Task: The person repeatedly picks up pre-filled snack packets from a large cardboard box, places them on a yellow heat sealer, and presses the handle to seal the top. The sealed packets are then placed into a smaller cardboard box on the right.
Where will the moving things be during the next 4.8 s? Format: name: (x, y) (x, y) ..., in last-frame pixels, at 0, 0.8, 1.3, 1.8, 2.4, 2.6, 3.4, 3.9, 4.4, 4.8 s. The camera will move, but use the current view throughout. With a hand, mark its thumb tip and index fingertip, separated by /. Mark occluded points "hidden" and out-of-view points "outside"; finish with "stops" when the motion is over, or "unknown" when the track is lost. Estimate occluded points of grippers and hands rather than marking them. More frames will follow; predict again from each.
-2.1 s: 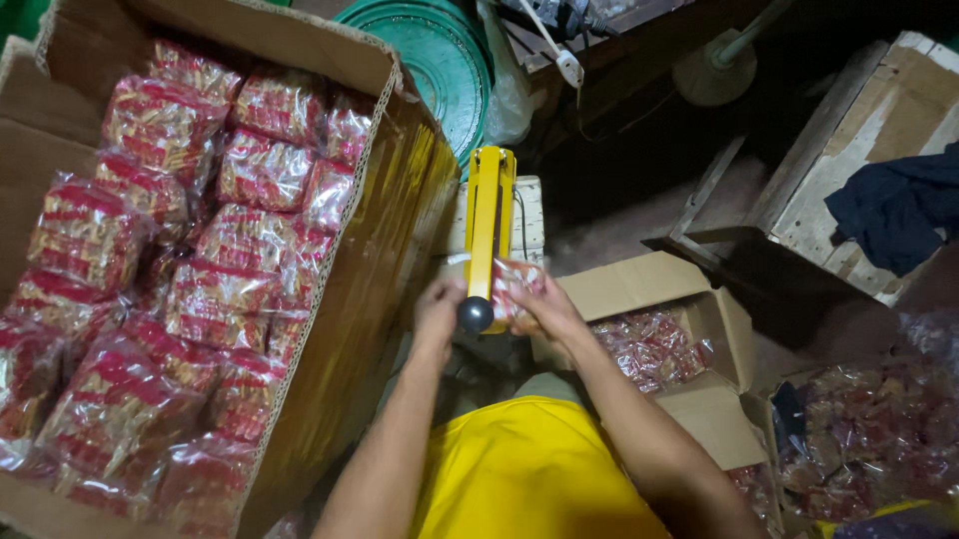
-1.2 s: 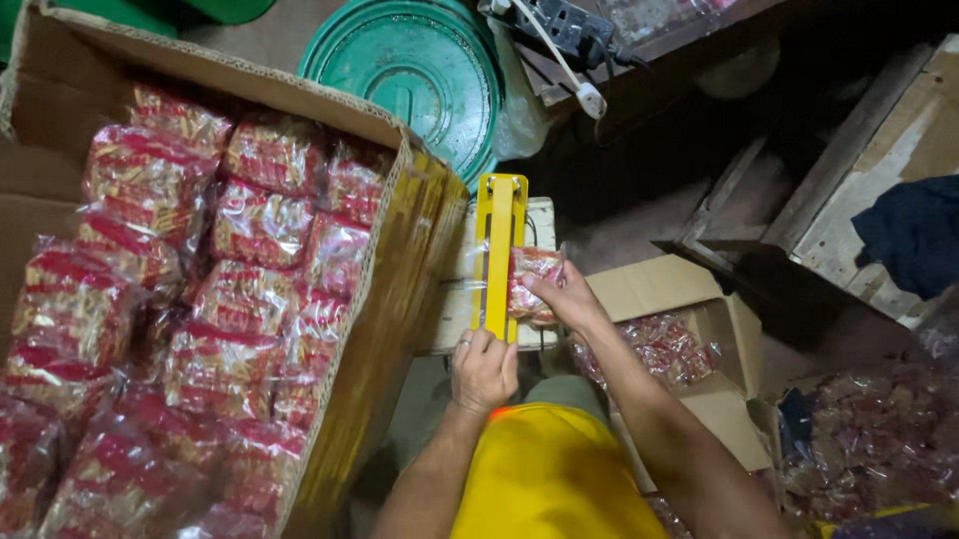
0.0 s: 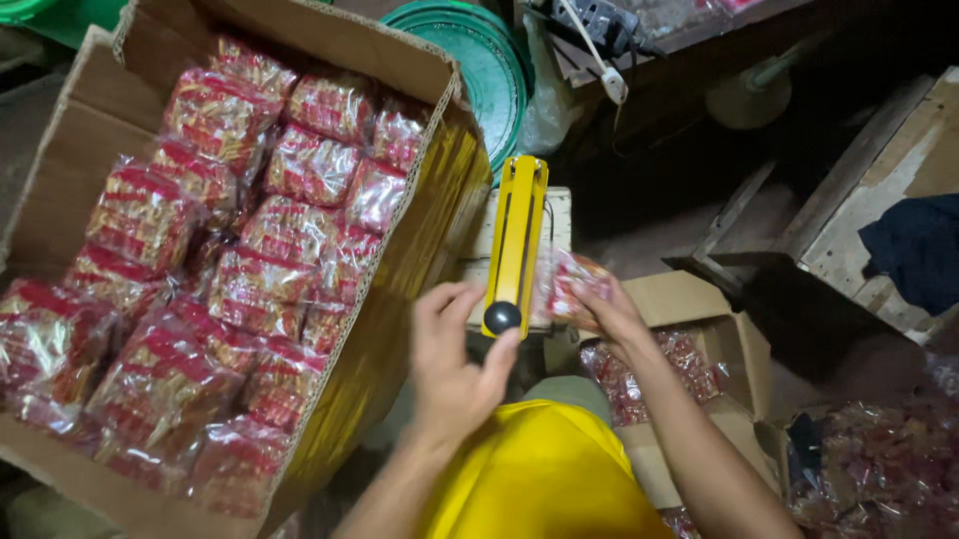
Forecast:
red snack packet: (577, 289) (637, 390) hidden hidden hidden hidden hidden hidden hidden hidden
red snack packet: (144, 217) (188, 236) (325, 303) (563, 360) (565, 380) (555, 379) (543, 289) (551, 268) (551, 271) (552, 263)
left hand: (513, 330)/(482, 287) (202, 214)/(131, 174) (380, 308)/(238, 257) (544, 355)/(548, 320) (532, 376)/(526, 363) (511, 355)/(511, 357) (466, 295)/(469, 297) (534, 319)/(517, 329) (527, 330)/(517, 333) (528, 328)/(519, 329)
right hand: (568, 284)/(587, 269) (628, 352)/(632, 342) (514, 418)/(489, 349) (595, 334)/(560, 316) (569, 374)/(570, 352) (563, 378)/(565, 350) (542, 276)/(553, 265) (541, 254)/(553, 250) (549, 258)/(557, 252) (525, 254)/(545, 244)

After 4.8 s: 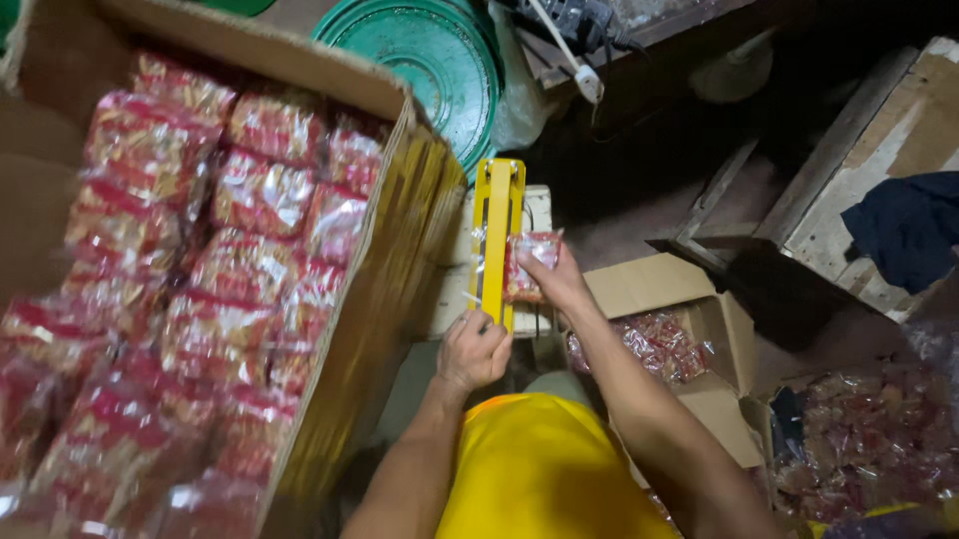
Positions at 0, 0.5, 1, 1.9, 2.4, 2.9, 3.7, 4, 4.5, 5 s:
yellow heat sealer: (496, 246) (495, 267) (495, 267) (495, 267) (495, 267) (495, 267) (500, 242) (502, 243) (500, 243) (500, 261)
red snack packet: (532, 266) (595, 319) (646, 377) hidden hidden hidden hidden hidden hidden hidden
red snack packet: (21, 419) (21, 419) (35, 420) (522, 322) (564, 351) (537, 386) (533, 274) (539, 274) (540, 271) (580, 307)
left hand: (510, 338)/(501, 338) (375, 431)/(353, 406) (62, 341)/outside (516, 367)/(463, 307) (539, 366)/(518, 323) (510, 364)/(506, 353) (518, 323)/(505, 335) (515, 332)/(502, 343) (510, 339)/(503, 341) (505, 390)/(476, 340)
right hand: (503, 260)/(525, 246) (590, 310)/(610, 288) (661, 366)/(676, 344) (552, 320)/(536, 277) (580, 337)/(569, 310) (538, 376)/(539, 367) (518, 255)/(529, 256) (521, 263)/(538, 261) (521, 259)/(535, 257) (556, 299)/(582, 282)

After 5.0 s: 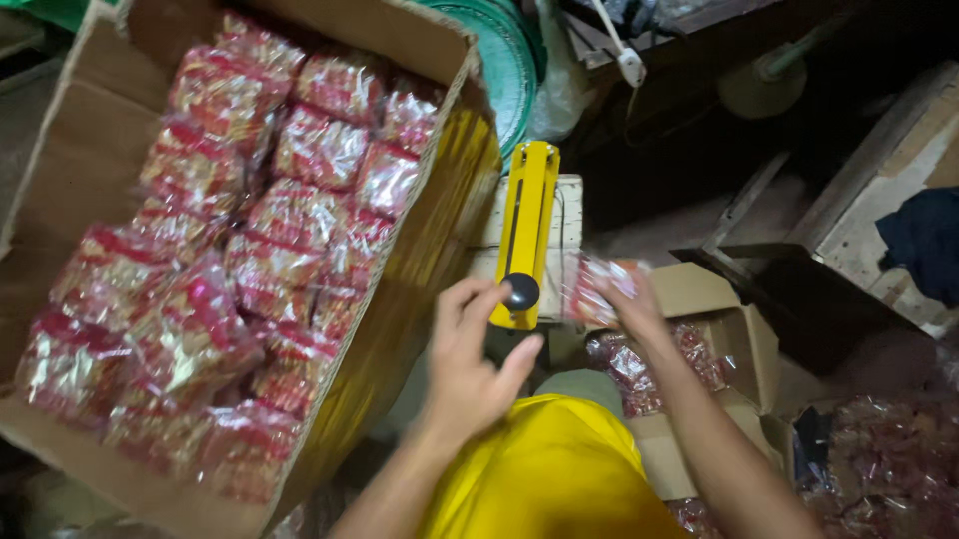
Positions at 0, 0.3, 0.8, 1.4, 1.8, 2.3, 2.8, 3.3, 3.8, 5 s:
red snack packet: (602, 290) (697, 399) hidden hidden hidden hidden hidden hidden hidden hidden
red snack packet: (195, 329) (206, 326) (184, 279) (575, 317) (571, 369) (556, 265) (559, 265) (561, 262) (576, 287) hidden
red snack packet: (273, 279) (273, 279) (273, 279) (273, 279) (273, 279) (273, 279) (273, 279) (273, 279) (273, 279) (482, 327)
left hand: (531, 336)/(506, 287) (205, 321)/(165, 253) (214, 313)/(138, 302) (552, 336)/(545, 284) (535, 355)/(536, 342) (491, 244)/(485, 239) (539, 314)/(529, 320) (534, 317)/(529, 317) (539, 335)/(512, 292) (494, 374)/(453, 307)
right hand: (579, 279)/(605, 268) (695, 390)/(740, 374) (656, 302)/(668, 279) (605, 293)/(580, 259) (582, 354)/(581, 338) (550, 247)/(565, 245) (551, 248)/(570, 241) (552, 246)/(568, 239) (569, 271)/(591, 259) (587, 411)/(553, 316)

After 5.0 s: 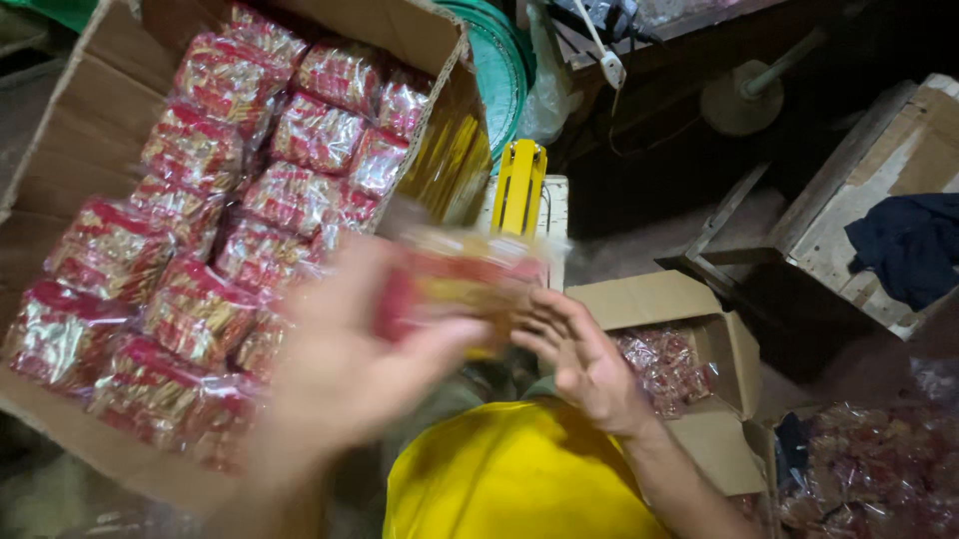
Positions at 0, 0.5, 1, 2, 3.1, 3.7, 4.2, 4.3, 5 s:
yellow heat sealer: (518, 202) (518, 202) (518, 202) (521, 207) (515, 230) stops
red snack packet: (462, 287) (561, 352) (526, 332) (547, 258) (597, 321) (634, 372) hidden hidden hidden
red snack packet: (199, 311) (199, 311) (199, 311) (199, 311) (199, 311) (187, 290) (535, 347) (543, 365) (531, 298)
left hand: (472, 331)/(435, 270) (540, 331)/(532, 319) (477, 307)/(484, 305) (521, 304)/(508, 313) (393, 333)/(403, 315) (206, 318)/(174, 285) (537, 351)/(523, 309) (541, 352)/(522, 300) (489, 289)/(488, 285)
right hand: (561, 375)/(533, 295) (583, 346)/(566, 317) (530, 314)/(548, 302) (530, 241)/(549, 241) (605, 304)/(623, 303) (650, 355)/(656, 341) (550, 322)/(539, 300) (559, 340)/(546, 318) (533, 283)/(543, 276)

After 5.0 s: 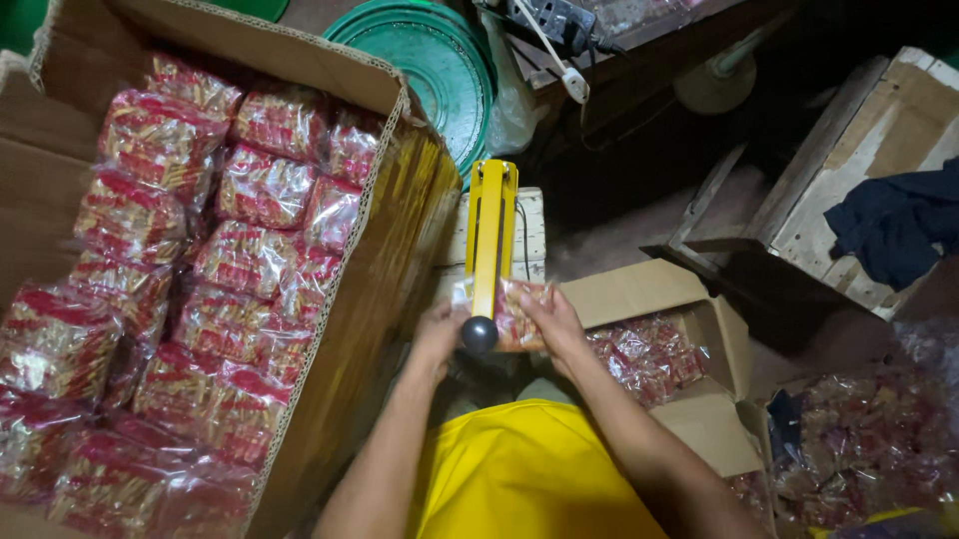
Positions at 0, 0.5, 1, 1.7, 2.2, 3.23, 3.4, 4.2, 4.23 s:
red snack packet: (514, 314) (524, 271) (527, 270) (527, 268) (648, 368) hidden hidden hidden hidden
red snack packet: (240, 416) (240, 416) (240, 416) (240, 416) (359, 407) (551, 393) (546, 399) (528, 269) (528, 272)
left hand: (472, 305)/(471, 300) (462, 280)/(460, 270) (506, 331)/(493, 342) (513, 333)/(497, 332) (243, 428)/(257, 347) (530, 410)/(516, 358) (521, 401)/(517, 388) (517, 321)/(504, 330) (517, 325)/(503, 335)
right hand: (514, 303)/(524, 292) (515, 248)/(530, 249) (513, 255)/(531, 254) (509, 251)/(527, 247) (649, 364)/(673, 347) (561, 385)/(547, 367) (554, 385)/(545, 370) (507, 250)/(522, 247) (509, 252)/(524, 249)

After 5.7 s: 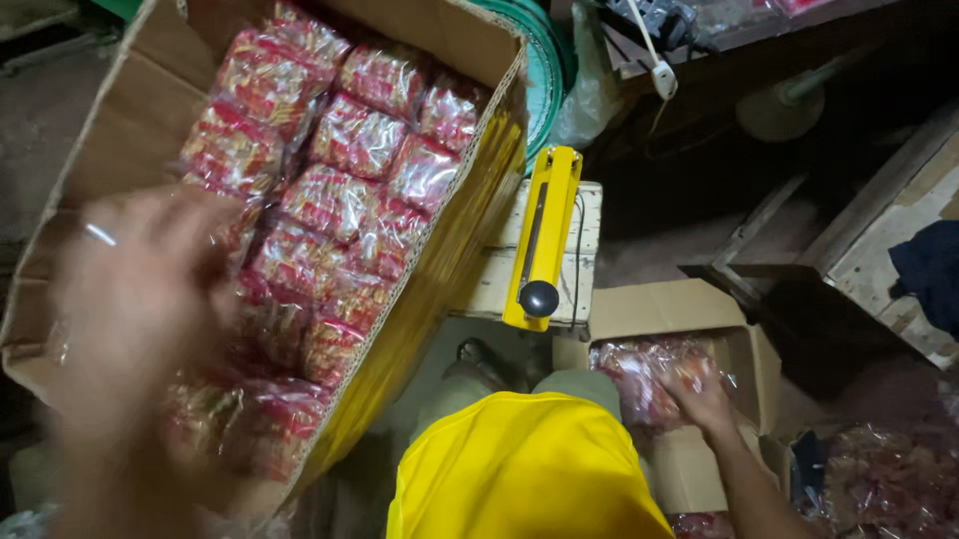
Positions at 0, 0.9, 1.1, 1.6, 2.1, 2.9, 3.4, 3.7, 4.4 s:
red snack packet: hidden (570, 371) (570, 395) (541, 331) (549, 305) (563, 270) (568, 272) (569, 273) (577, 284)
left hand: (208, 274)/(247, 221) (583, 410)/(565, 346) (559, 396)/(551, 356) (506, 320)/(502, 308) (512, 267)/(509, 270) (487, 276)/(485, 278) (550, 306)/(536, 318) (549, 309)/(533, 322) (566, 328)/(540, 283)
right hand: (662, 371)/(682, 366) (595, 400)/(569, 339) (587, 377)/(574, 351) (552, 322)/(560, 299) (550, 289)/(561, 275) (566, 254)/(585, 250) (565, 253)/(586, 246) (565, 253)/(585, 243) (570, 267)/(607, 257)

